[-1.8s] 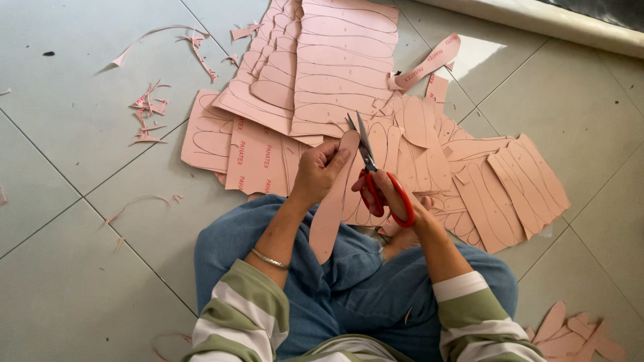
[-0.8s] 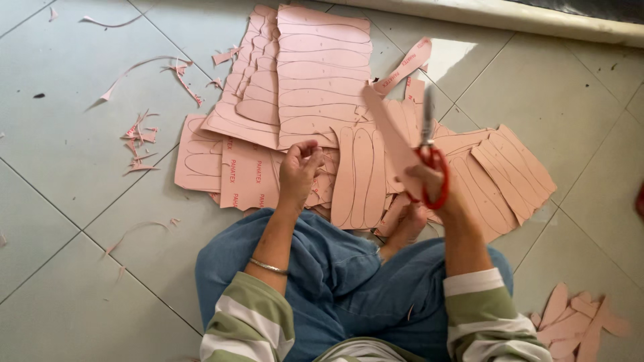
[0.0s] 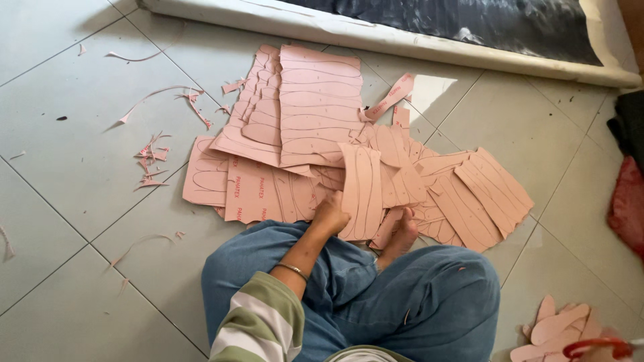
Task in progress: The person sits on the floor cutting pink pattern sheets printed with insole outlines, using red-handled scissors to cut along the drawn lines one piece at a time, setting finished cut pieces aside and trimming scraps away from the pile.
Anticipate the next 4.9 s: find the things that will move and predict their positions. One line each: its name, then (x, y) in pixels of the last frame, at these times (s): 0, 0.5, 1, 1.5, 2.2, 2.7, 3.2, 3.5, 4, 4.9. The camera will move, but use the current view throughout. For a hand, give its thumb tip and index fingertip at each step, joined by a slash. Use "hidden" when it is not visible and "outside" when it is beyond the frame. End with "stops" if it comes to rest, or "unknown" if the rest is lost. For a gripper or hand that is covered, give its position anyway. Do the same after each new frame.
red-handled scissors: (604, 349) (413, 159) (382, 178) (362, 205) (365, 201) (371, 201) (373, 203) stops
small pink sheet with insole outlines: (360, 191) (315, 109) (281, 118) (271, 118) (270, 134) (275, 130) (291, 126) (293, 125) (291, 124) (309, 127)
left hand: (352, 207)/(346, 190) (333, 158)/(329, 149) (318, 158)/(317, 151) (321, 161)/(312, 151) (329, 167)/(316, 158) (330, 168)/(319, 161) (339, 175)/(328, 165) (340, 175)/(331, 166) (329, 167)/(332, 166) (336, 171)/(341, 181)
right hand: (576, 288)/(567, 288) (401, 163)/(393, 159) (369, 188)/(369, 183) (352, 213)/(346, 208) (356, 206)/(361, 214) (361, 205)/(373, 216) (360, 206)/(369, 212) (360, 207)/(373, 215) (362, 208)/(373, 218) (368, 214)/(368, 228)

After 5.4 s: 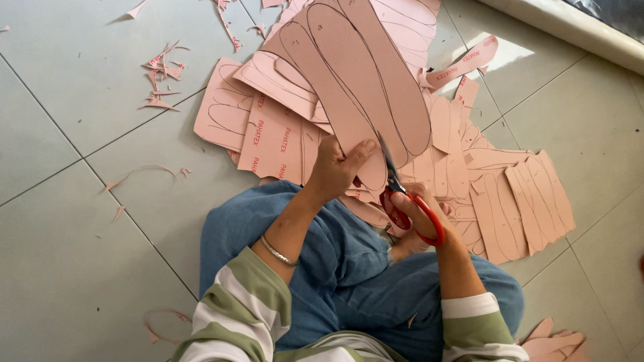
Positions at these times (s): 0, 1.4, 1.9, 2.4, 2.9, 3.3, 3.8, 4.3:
red-handled scissors: (397, 189) (393, 192) (393, 197) (393, 197) (391, 196) (389, 191) (428, 191) (403, 191)
small pink sheet with insole outlines: (357, 85) (372, 91) (363, 95) (372, 100) (368, 101) (363, 100) (308, 66) (367, 97)
left hand: (371, 143)/(368, 159) (373, 147)/(372, 156) (368, 145)/(361, 159) (371, 150)/(371, 159) (370, 149)/(365, 160) (360, 138)/(359, 148) (323, 107)/(321, 115) (355, 124)/(351, 136)
right hand: (395, 198)/(394, 210) (388, 198)/(382, 205) (386, 203)/(384, 211) (385, 202)/(389, 214) (391, 201)/(385, 217) (385, 196)/(377, 214) (434, 194)/(406, 204) (417, 192)/(388, 213)

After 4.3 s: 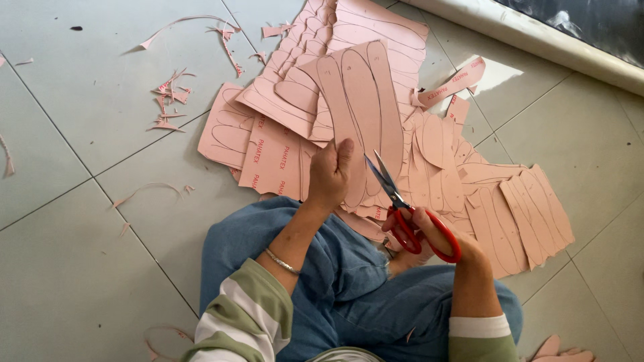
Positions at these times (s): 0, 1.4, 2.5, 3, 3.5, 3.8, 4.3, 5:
red-handled scissors: (401, 205) (395, 204) (383, 203) (384, 202) (379, 209) (380, 210) (383, 208) (391, 208)
small pink sheet with insole outlines: (362, 116) (378, 135) (378, 141) (380, 143) (367, 154) (367, 155) stops
left hand: (352, 141)/(348, 153) (369, 164)/(364, 181) (361, 153)/(353, 170) (360, 158)/(352, 179) (352, 146)/(345, 170) (350, 145)/(345, 170) (358, 153)/(354, 177) (356, 150)/(353, 174)
right hand: (414, 207)/(387, 228) (400, 205)/(393, 203) (387, 206)/(385, 225) (389, 206)/(385, 225) (386, 210)/(381, 236) (385, 208)/(378, 236) (390, 207)/(376, 232) (395, 204)/(385, 236)

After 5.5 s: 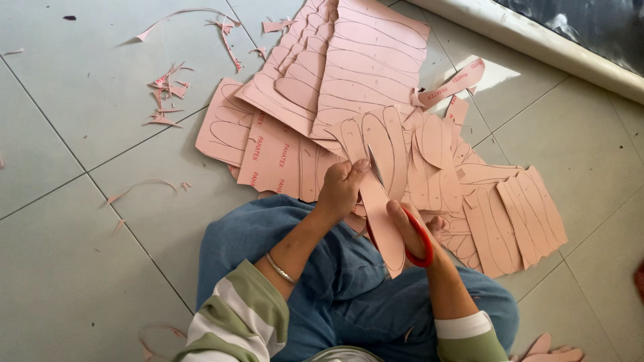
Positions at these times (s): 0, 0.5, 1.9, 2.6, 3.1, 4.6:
red-handled scissors: (394, 209) (391, 206) (383, 213) (382, 211) (386, 202) (387, 190)
small pink sheet with insole outlines: (377, 156) (376, 156) (380, 163) (385, 164) (388, 167) (380, 174)
left hand: (366, 161)/(364, 184) (358, 150)/(350, 178) (363, 156)/(359, 181) (370, 162)/(364, 186) (373, 165)/(364, 188) (378, 171)/(369, 183)
right hand: (393, 204)/(384, 227) (388, 204)/(380, 229) (388, 204)/(369, 228) (396, 199)/(368, 224) (394, 195)/(368, 216) (387, 194)/(378, 189)

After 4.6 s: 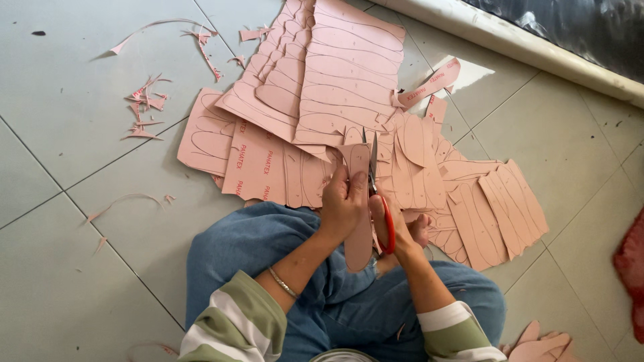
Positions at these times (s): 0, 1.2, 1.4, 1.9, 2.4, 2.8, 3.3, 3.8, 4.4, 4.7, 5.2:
red-handled scissors: (374, 191) (375, 191) (385, 191) (412, 172) (427, 175) (445, 173) (444, 169) (400, 179) (376, 188) (363, 194) (363, 193)
pink cut-out insole: (356, 208) (355, 212) (346, 212) (349, 225) (356, 198) (364, 189) (366, 170) (317, 143) (285, 117) (281, 120) (286, 131)
left hand: (364, 173)/(356, 186) (359, 175)/(355, 185) (356, 175)/(354, 182) (379, 202)/(375, 205) (372, 192)/(369, 187) (364, 189)/(362, 183) (335, 161)/(331, 150) (370, 180)/(375, 185) (344, 151)/(344, 150) (348, 151)/(344, 150) (353, 157)/(351, 155)
right hand: (374, 196)/(366, 190) (386, 192)/(370, 213) (396, 192)/(382, 213) (400, 186)/(399, 193) (400, 184)/(402, 185) (418, 179)/(418, 183) (417, 175)/(417, 176) (375, 183)/(371, 183) (360, 194)/(353, 190) (356, 203)/(347, 200) (360, 196)/(345, 201)

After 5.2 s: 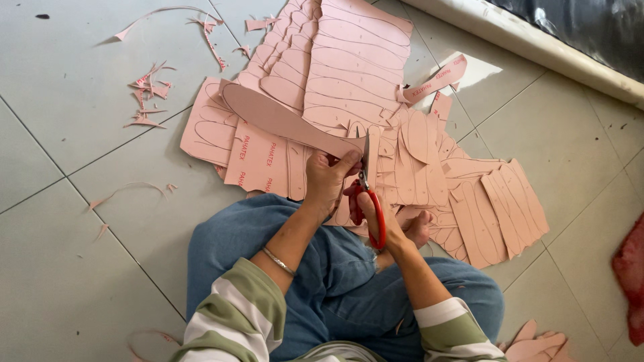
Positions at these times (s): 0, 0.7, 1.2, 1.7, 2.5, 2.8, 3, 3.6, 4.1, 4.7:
red-handled scissors: (364, 188) (364, 189) (367, 189) (373, 191) (372, 194) (368, 197) (368, 197) (365, 194) (363, 195) (395, 177)
pink cut-out insole: (290, 124) (288, 129) (289, 120) (295, 106) (315, 99) (321, 97) (320, 97) (327, 103) (328, 103) (371, 130)
left hand: (356, 151)/(354, 149) (356, 152)/(350, 152) (354, 150)/(353, 154) (351, 154)/(350, 156) (347, 153)/(347, 160) (350, 156)/(349, 163) (349, 157)/(347, 164) (353, 160)/(352, 165) (351, 153)/(352, 153) (369, 184)/(370, 181)
right hand: (361, 191)/(346, 196) (368, 190)/(351, 201) (369, 186)/(359, 205) (377, 189)/(373, 211) (373, 199)/(368, 215) (372, 196)/(366, 217) (370, 195)/(370, 220) (365, 195)/(361, 214) (363, 196)/(362, 220) (379, 182)/(374, 184)

